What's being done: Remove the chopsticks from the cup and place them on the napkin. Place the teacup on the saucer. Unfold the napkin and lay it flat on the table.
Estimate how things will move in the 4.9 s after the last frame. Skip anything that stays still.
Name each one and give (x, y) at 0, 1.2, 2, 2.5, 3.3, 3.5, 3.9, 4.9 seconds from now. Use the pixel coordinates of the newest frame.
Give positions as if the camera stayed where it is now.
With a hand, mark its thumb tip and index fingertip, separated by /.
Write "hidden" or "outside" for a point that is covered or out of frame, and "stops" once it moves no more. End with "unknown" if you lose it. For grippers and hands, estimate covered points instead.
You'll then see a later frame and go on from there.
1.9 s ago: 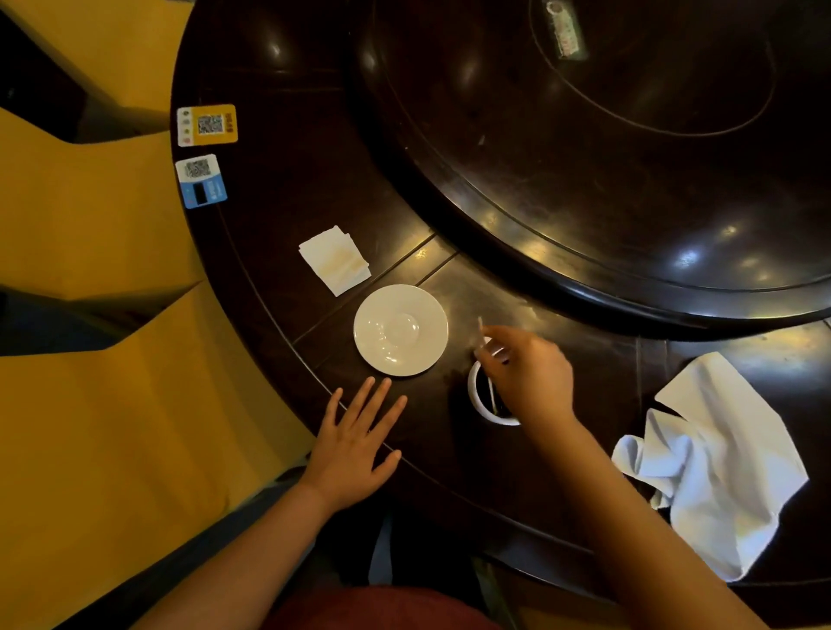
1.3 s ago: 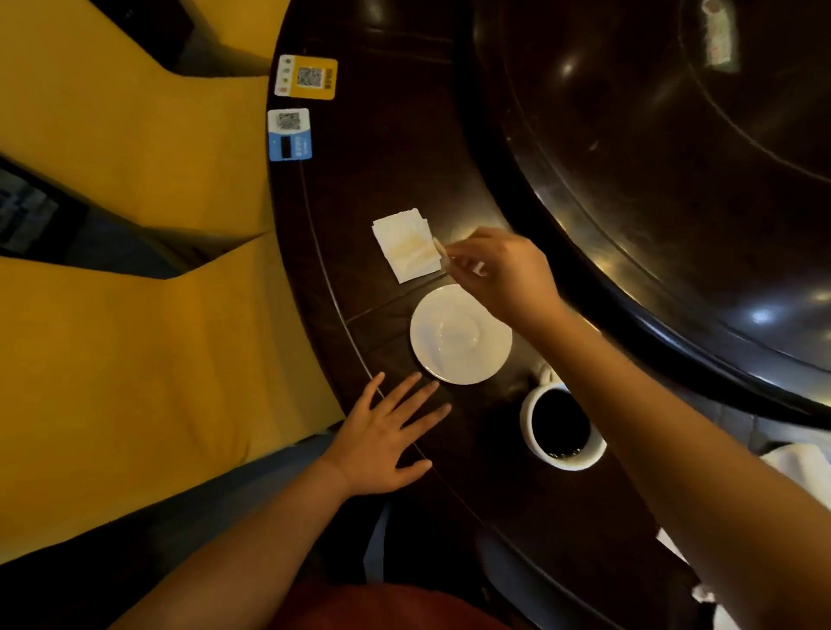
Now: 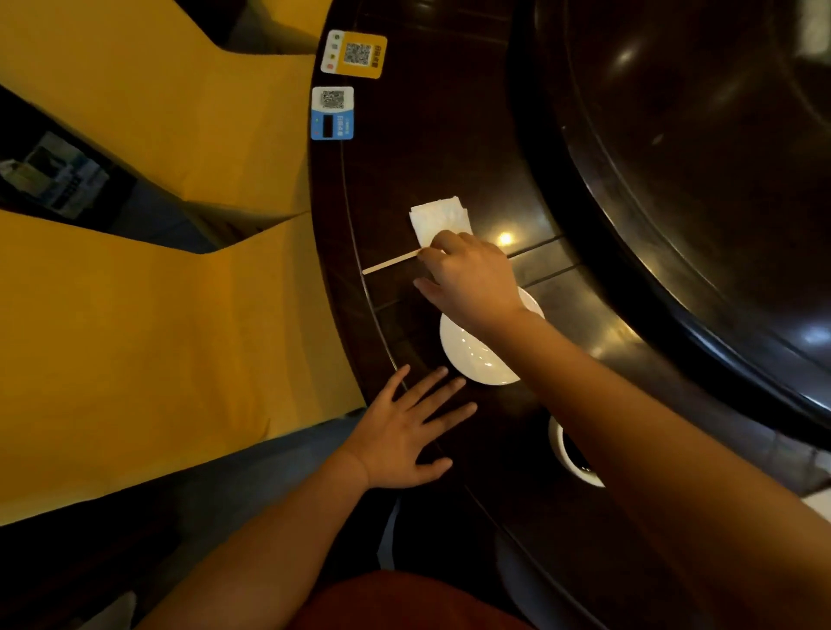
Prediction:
white teacup: (578, 451) (588, 421) (500, 326) (497, 324) (505, 330) stops
white cloth napkin: (821, 504) (821, 504) (821, 504) (821, 504) (821, 504) (821, 504) outside outside
left hand: (449, 455)/(469, 397) (451, 454)/(471, 397) (452, 456)/(471, 399) (450, 457)/(472, 399) (620, 532)/(641, 489) (690, 592)/(750, 558) (705, 590)/(722, 587) outside/(821, 551)
right hand: (417, 277)/(423, 254) (544, 440)/(611, 368) (476, 358)/(507, 275) (473, 355)/(503, 274) (698, 587)/(736, 562) outside/(780, 623) outside (830, 580)/outside

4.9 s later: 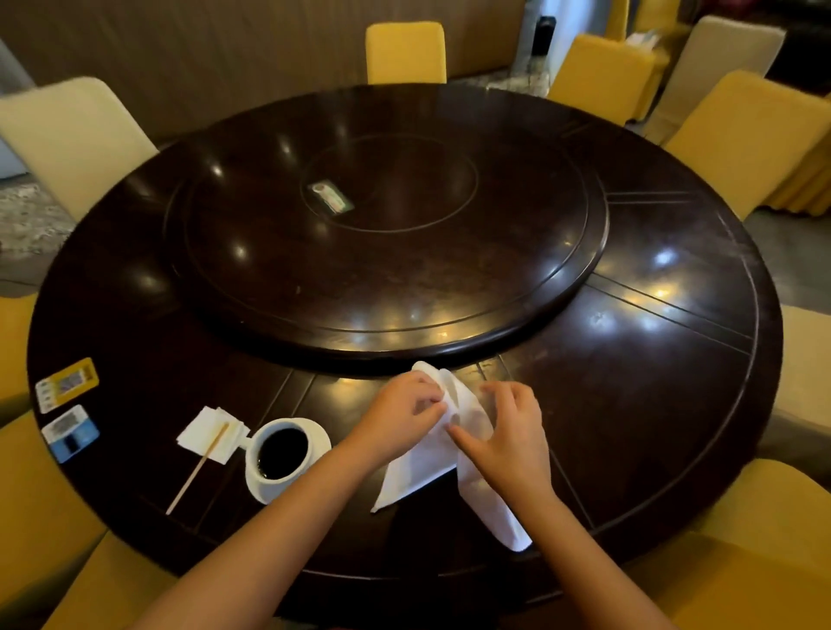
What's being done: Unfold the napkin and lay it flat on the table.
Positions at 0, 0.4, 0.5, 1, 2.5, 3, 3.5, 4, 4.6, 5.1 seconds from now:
white cloth napkin: (448, 448) (442, 408) (433, 399) (434, 419) (461, 371) (456, 401) (458, 437) stops
left hand: (444, 400)/(441, 411) (428, 332)/(438, 340) (416, 321)/(427, 332) (361, 387)/(368, 392) (386, 466)/(387, 467) (387, 531)/(386, 535) (372, 590)/(370, 591) (446, 530)/(436, 483) (396, 492)/(374, 455) (418, 423)/(409, 392)
right hand: (452, 419)/(475, 394) (500, 380)/(490, 368) (526, 362)/(516, 355) (577, 331)/(571, 332) (567, 463)/(562, 455) (603, 504)/(595, 492) (632, 579)/(608, 551) (459, 525)/(464, 485) (522, 468)/(537, 432) (467, 413)/(464, 384)

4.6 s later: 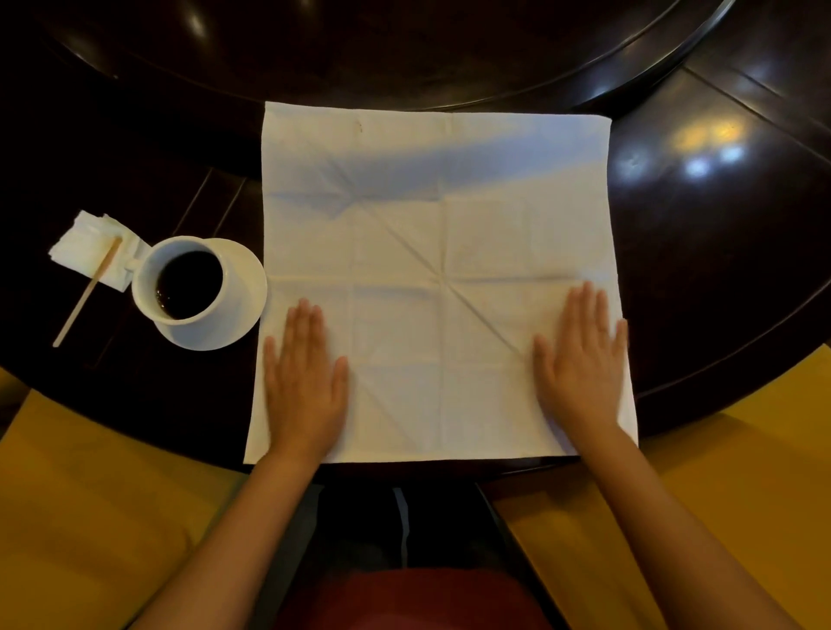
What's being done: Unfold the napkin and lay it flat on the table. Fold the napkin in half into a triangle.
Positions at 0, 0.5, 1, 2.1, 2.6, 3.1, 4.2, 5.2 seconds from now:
white cloth napkin: (441, 282) (439, 282) (446, 295) (458, 306) (433, 299) (388, 275) (435, 287) (457, 351)
left hand: (351, 346)/(324, 298) (393, 260)/(384, 216) (370, 275)/(344, 229) (515, 357)/(503, 306) (393, 328)/(379, 289) (323, 322)/(295, 288) (424, 359)/(416, 314) (409, 313)/(388, 263)
right hand: (526, 330)/(557, 286) (462, 252)/(465, 210) (537, 224)/(555, 180) (634, 373)/(627, 365) (444, 216)/(430, 214) (308, 151)/(309, 149) (461, 315)/(459, 263) (452, 204)/(457, 202)

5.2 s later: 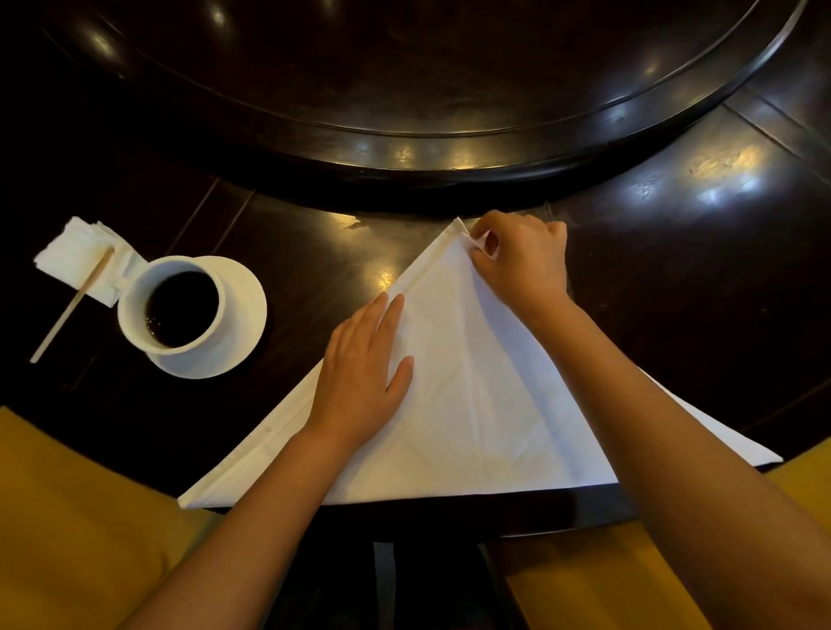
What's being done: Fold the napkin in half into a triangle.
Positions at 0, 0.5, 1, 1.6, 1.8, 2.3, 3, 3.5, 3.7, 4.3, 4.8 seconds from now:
white cloth napkin: (467, 396) (466, 384) (467, 384) (477, 384) (479, 385) (475, 389) (465, 386) (469, 387) (470, 386) (471, 386) (467, 376)
left hand: (418, 352)/(399, 296) (385, 318)/(381, 286) (398, 314)/(383, 265) (469, 383)/(454, 324) (474, 385)/(455, 323) (471, 380)/(451, 323) (413, 435)/(406, 374) (265, 468)/(261, 407) (330, 430)/(313, 369) (439, 404)/(414, 341) (520, 417)/(505, 346)
right hand: (472, 236)/(478, 234) (460, 228)/(460, 225) (474, 242)/(478, 206) (514, 415)/(531, 361) (589, 430)/(611, 379) (665, 413)/(714, 375) (528, 409)/(549, 355) (525, 410)/(547, 354) (497, 425)/(513, 363) (448, 284)/(445, 233) (666, 416)/(700, 377)

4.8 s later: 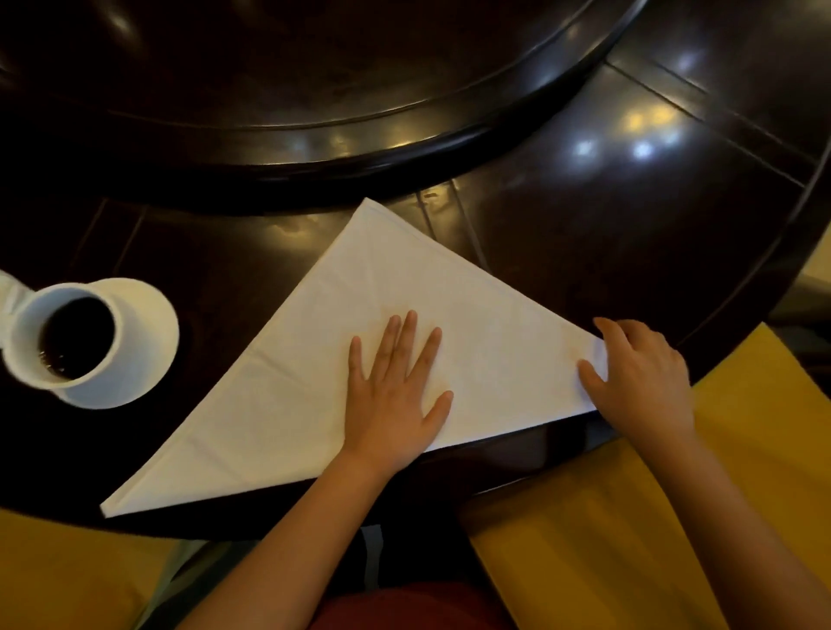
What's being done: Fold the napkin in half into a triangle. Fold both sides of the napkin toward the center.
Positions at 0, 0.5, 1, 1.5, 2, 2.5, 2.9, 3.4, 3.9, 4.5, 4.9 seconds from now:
white cloth napkin: (396, 357) (396, 363) (390, 363) (353, 367) (351, 364) (358, 362) (362, 354) (384, 354) (382, 356) (379, 362) (354, 365)
left hand: (448, 388)/(427, 323) (461, 399)/(427, 324) (456, 388)/(422, 321) (433, 376)/(412, 315) (418, 364)/(392, 312) (416, 379)/(391, 323) (433, 301)/(420, 245) (414, 275)/(405, 222) (419, 276)/(407, 222) (422, 287)/(400, 228) (418, 443)/(419, 378)
right hand: (582, 363)/(608, 322) (651, 373)/(662, 355) (584, 286)/(575, 271) (380, 200)/(386, 197) (390, 235)/(383, 207) (421, 409)/(427, 351) (424, 410)/(431, 351) (410, 351)/(433, 303) (418, 392)/(434, 341) (466, 319)/(495, 272) (464, 319)/(494, 272)

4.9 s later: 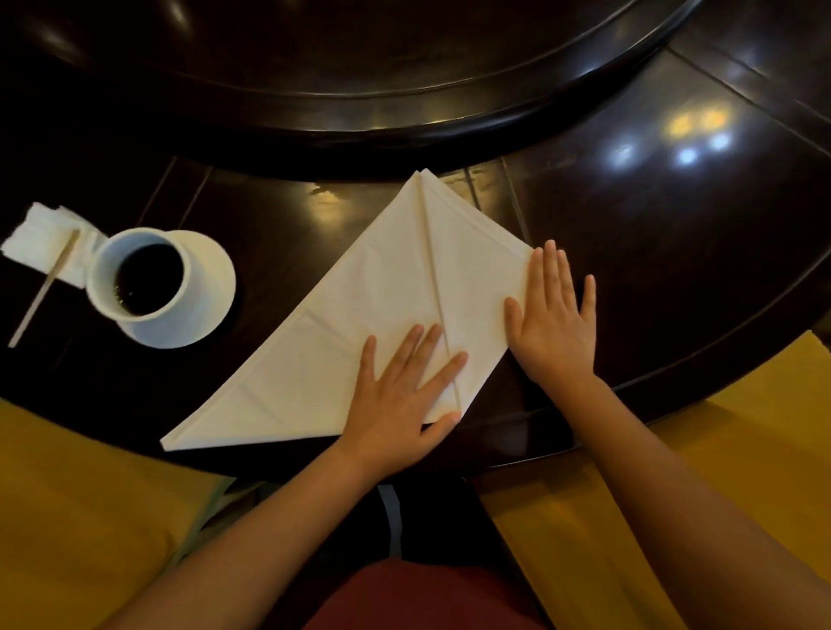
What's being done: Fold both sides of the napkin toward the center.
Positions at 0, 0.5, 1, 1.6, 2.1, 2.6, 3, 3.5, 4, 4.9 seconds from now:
white cloth napkin: (396, 331) (396, 329) (399, 321) (391, 310) (427, 294) (436, 293) (436, 295) (435, 293) (430, 300) (430, 299)
left hand: (454, 411)/(459, 348) (263, 424)/(215, 388) (190, 431)/(181, 432) (287, 360)/(294, 342) (376, 270)/(371, 226) (415, 307)/(407, 254) (436, 316)/(439, 260) (456, 467)/(480, 405) (422, 240)/(394, 196) (364, 260)/(340, 221)
right hand: (508, 294)/(541, 250) (373, 365)/(365, 308) (326, 397)/(319, 342) (301, 349)/(305, 342) (415, 202)/(418, 206) (422, 192)/(429, 176) (427, 234)/(405, 196) (425, 231)/(404, 192) (422, 238)/(404, 199) (471, 227)/(481, 192)

